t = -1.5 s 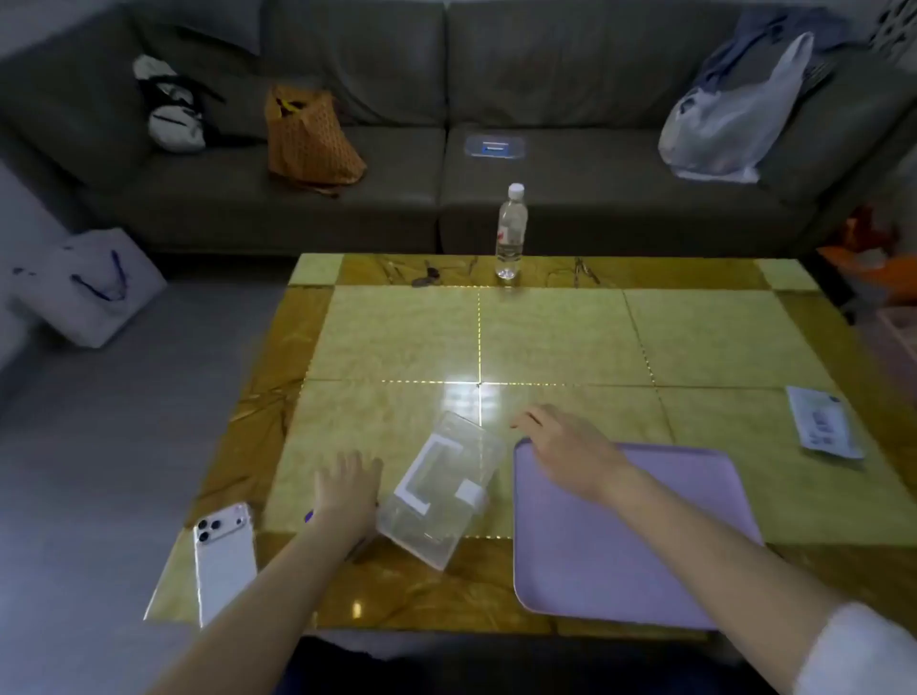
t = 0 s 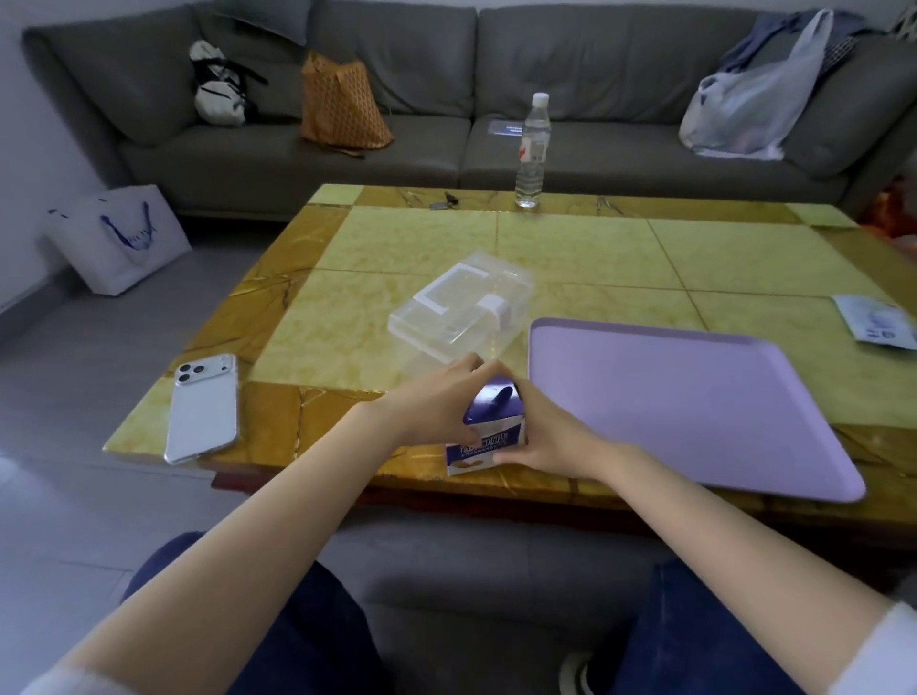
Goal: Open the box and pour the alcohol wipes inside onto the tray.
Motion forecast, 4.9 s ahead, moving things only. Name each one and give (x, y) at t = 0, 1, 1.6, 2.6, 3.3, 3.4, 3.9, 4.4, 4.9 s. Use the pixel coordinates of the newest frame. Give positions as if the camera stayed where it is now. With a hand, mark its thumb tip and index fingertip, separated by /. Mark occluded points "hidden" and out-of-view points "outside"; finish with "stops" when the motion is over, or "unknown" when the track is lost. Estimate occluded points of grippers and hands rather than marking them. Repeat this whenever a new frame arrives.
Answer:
blue and white cardboard box: (487, 428) (497, 381) (490, 388) (493, 391) (488, 380) (483, 381) (497, 379) stops
left hand: (484, 432)/(513, 375) (495, 390)/(492, 362) (493, 362)/(485, 348) (495, 321)/(482, 323) (477, 344)/(472, 329) (448, 345)/(459, 322) (470, 358)/(474, 341) (474, 335)/(457, 318) (465, 340)/(459, 343)
right hand: (492, 455)/(484, 376) (493, 404)/(500, 353) (487, 387)/(493, 365) (488, 392)/(510, 323) (502, 351)/(508, 320) (506, 350)/(505, 315) (519, 354)/(508, 354) (501, 356)/(485, 354) (502, 353)/(489, 342)

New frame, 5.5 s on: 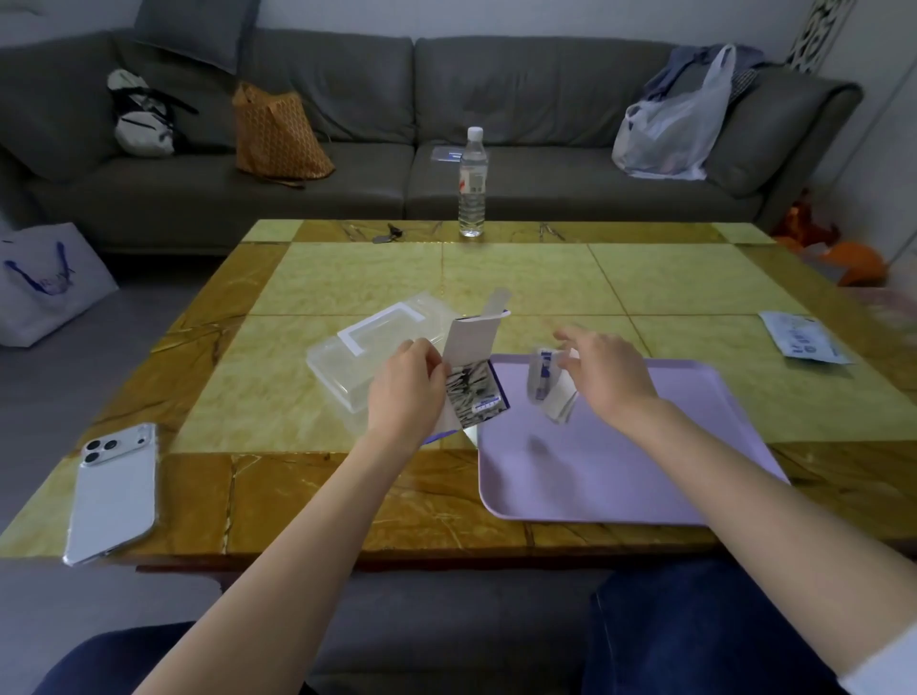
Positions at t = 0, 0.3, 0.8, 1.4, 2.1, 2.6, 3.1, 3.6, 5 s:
blue and white cardboard box: (466, 387) (483, 390) (477, 396) (460, 398) (464, 388) (489, 389) (491, 394) (482, 388) (483, 394)
bunch of white and blue wipe packets: (552, 383) (568, 430) (568, 430) (568, 430) (550, 344) (615, 374) (594, 433) stops
left hand: (440, 357)/(435, 362) (459, 357)/(455, 364) (453, 365)/(448, 372) (435, 372)/(429, 376) (439, 353)/(435, 359) (467, 356)/(463, 363) (473, 362)/(468, 370) (465, 374)/(463, 380) (468, 367)/(464, 375)
right hand: (562, 349)/(555, 330) (603, 351)/(588, 332) (508, 393)/(494, 375) (476, 403)/(465, 399) (578, 334)/(587, 341) (636, 340)/(629, 337) (521, 394)/(508, 377) (469, 409)/(464, 409) (520, 393)/(505, 378)

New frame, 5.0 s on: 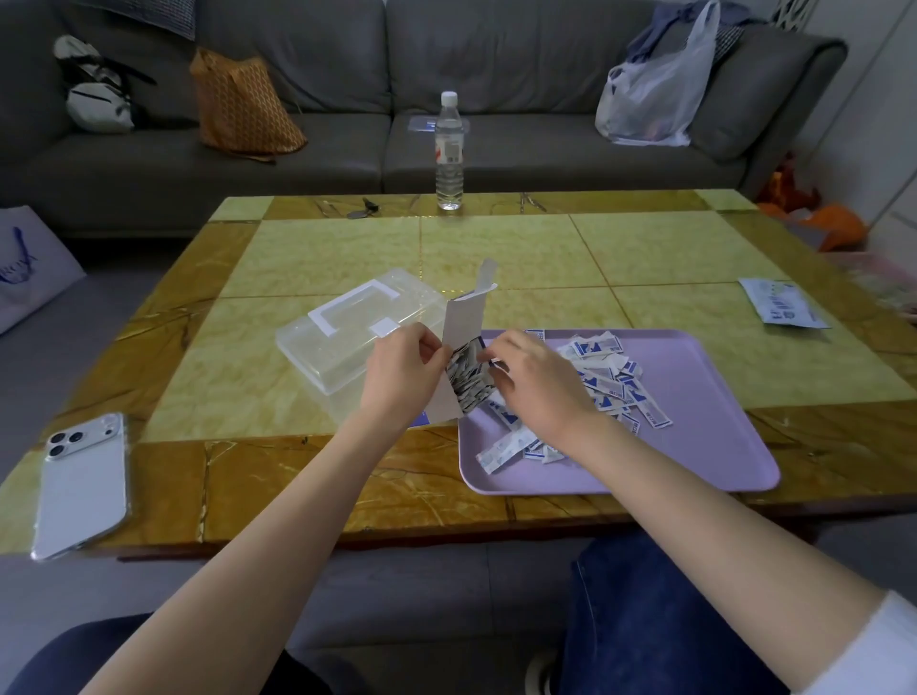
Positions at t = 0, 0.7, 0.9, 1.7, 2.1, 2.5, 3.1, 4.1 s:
bunch of white and blue wipe packets: (585, 394) (480, 357) (536, 352) (580, 387) (580, 387) (502, 341) (541, 367) (575, 388)
right hand: (496, 368)/(482, 353) (505, 339)/(502, 334) (582, 332)/(564, 316) (485, 375)/(466, 348) (460, 368)/(460, 365) (539, 325)/(536, 322) (569, 324)/(561, 320) (474, 351)/(477, 357)

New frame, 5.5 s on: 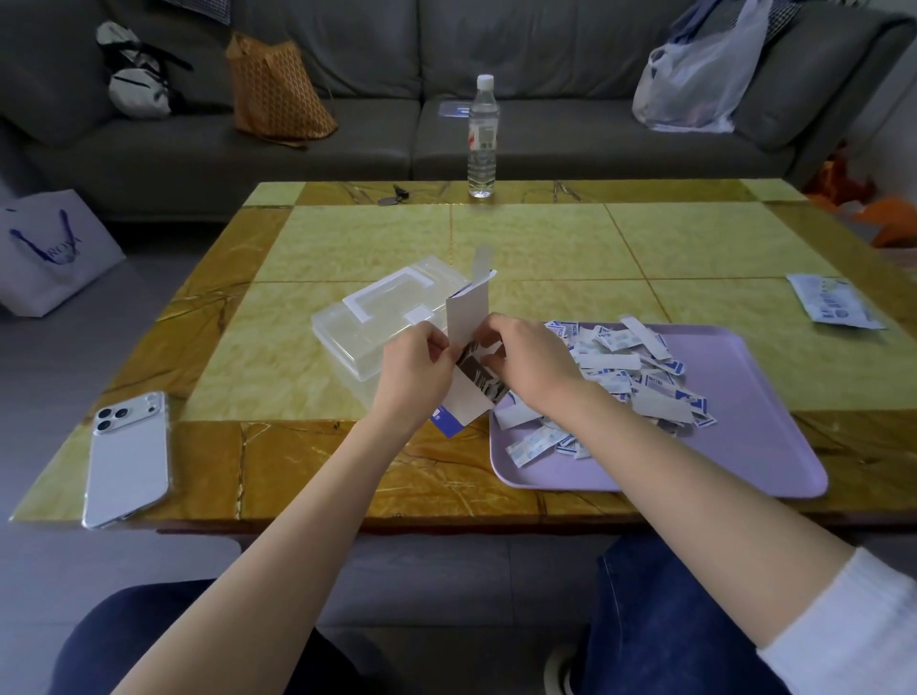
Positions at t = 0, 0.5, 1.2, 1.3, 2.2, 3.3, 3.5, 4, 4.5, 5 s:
blue and white cardboard box: (467, 373) (463, 373) (456, 373) (456, 372) (486, 359) (476, 363) (473, 361) (489, 355) stops
bunch of white and blue wipe packets: (613, 384) (613, 384) (478, 347) (498, 332) (569, 363) (612, 383) (612, 383) (581, 346) (615, 382) (615, 382)
left hand: (447, 340)/(446, 346) (441, 340)/(438, 347) (437, 336)/(435, 342) (437, 334)/(435, 340) (456, 326)/(454, 332) (461, 345)/(458, 352) (459, 344)/(455, 351) (460, 329)/(456, 336) (476, 336)/(472, 344) (474, 347)/(471, 353)
right hand: (492, 351)/(480, 340) (510, 375)/(467, 363) (491, 318)/(500, 321) (525, 292)/(531, 297) (605, 317)/(582, 296) (493, 384)/(475, 382) (486, 373)/(473, 375) (611, 316)/(620, 336) (520, 376)/(500, 361) (518, 378)/(500, 369)

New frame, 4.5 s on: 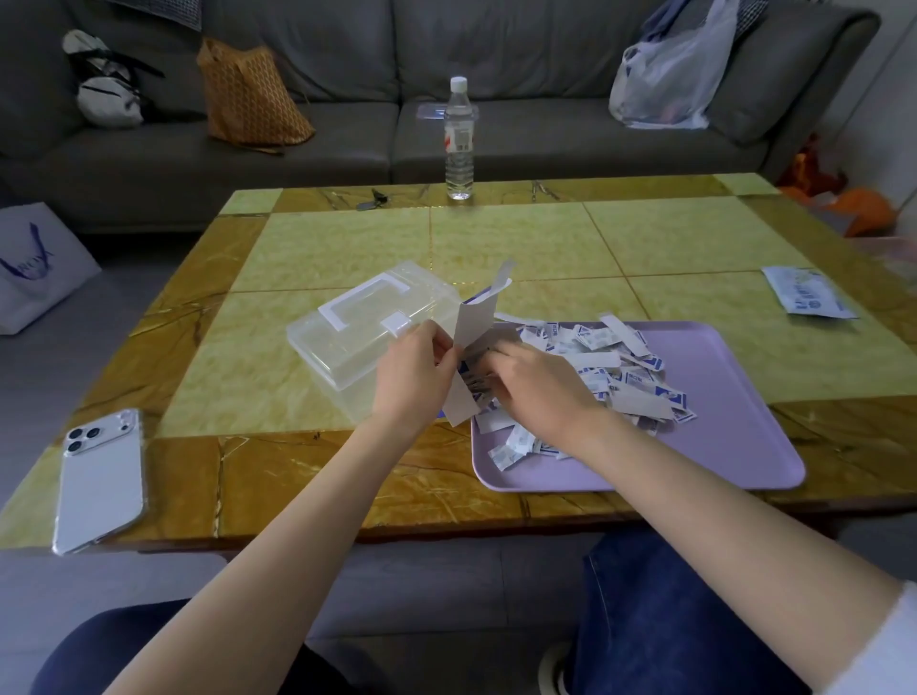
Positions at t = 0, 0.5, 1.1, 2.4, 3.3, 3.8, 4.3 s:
bunch of white and blue wipe packets: (599, 383) (599, 383) (572, 341) (591, 386) (567, 368) (592, 382) (592, 382)
left hand: (453, 341)/(448, 349) (451, 352)/(448, 358) (449, 340)/(446, 346) (455, 364)/(453, 369) (446, 350)/(444, 356) (449, 362)/(448, 366) (452, 369)/(450, 373)
right hand: (498, 379)/(478, 365) (497, 381)/(480, 372) (605, 311)/(594, 300) (485, 395)/(480, 388) (591, 358)/(593, 341) (492, 398)/(479, 359) (464, 426)/(477, 420)

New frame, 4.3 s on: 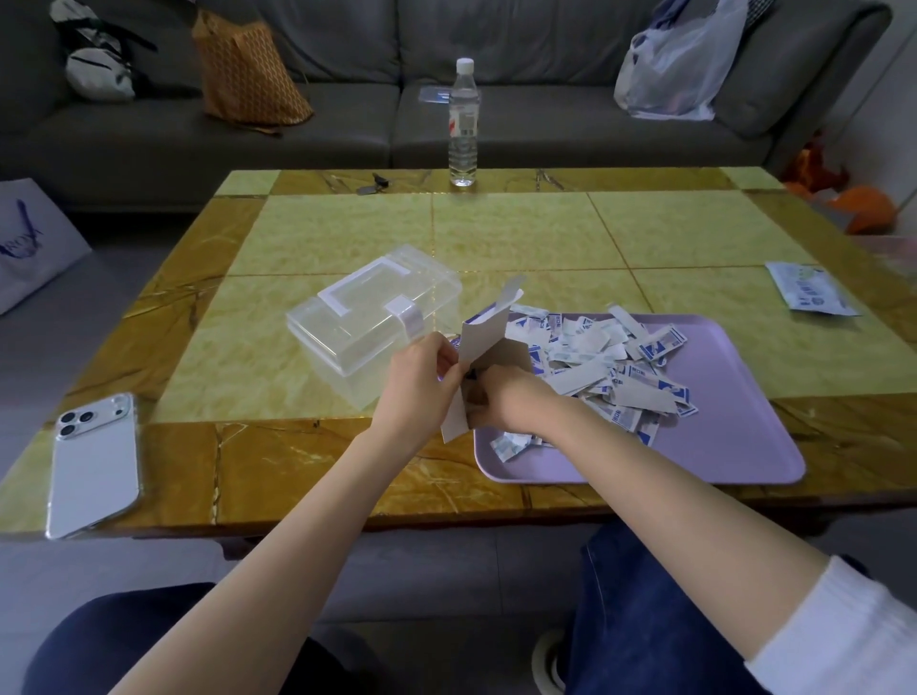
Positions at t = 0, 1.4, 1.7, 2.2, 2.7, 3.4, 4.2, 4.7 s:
blue and white cardboard box: (474, 365) (490, 365) (472, 364) (431, 364) (414, 380) (426, 375) (422, 372) (413, 382)
bunch of white and blue wipe packets: (595, 375) (595, 375) (595, 375) (554, 377) (581, 379) stops
left hand: (457, 359)/(455, 363) (465, 359)/(465, 364) (443, 355)/(445, 359) (394, 343)/(392, 350) (380, 357)/(370, 367) (380, 367)/(385, 366) (379, 368)/(379, 368) (374, 360)/(371, 364)
right hand: (467, 417)/(479, 411) (511, 387)/(502, 363) (507, 384)/(493, 378) (565, 380)/(559, 364) (444, 400)/(428, 397) (434, 408)/(403, 403) (405, 423)/(394, 410) (423, 389)/(415, 385)

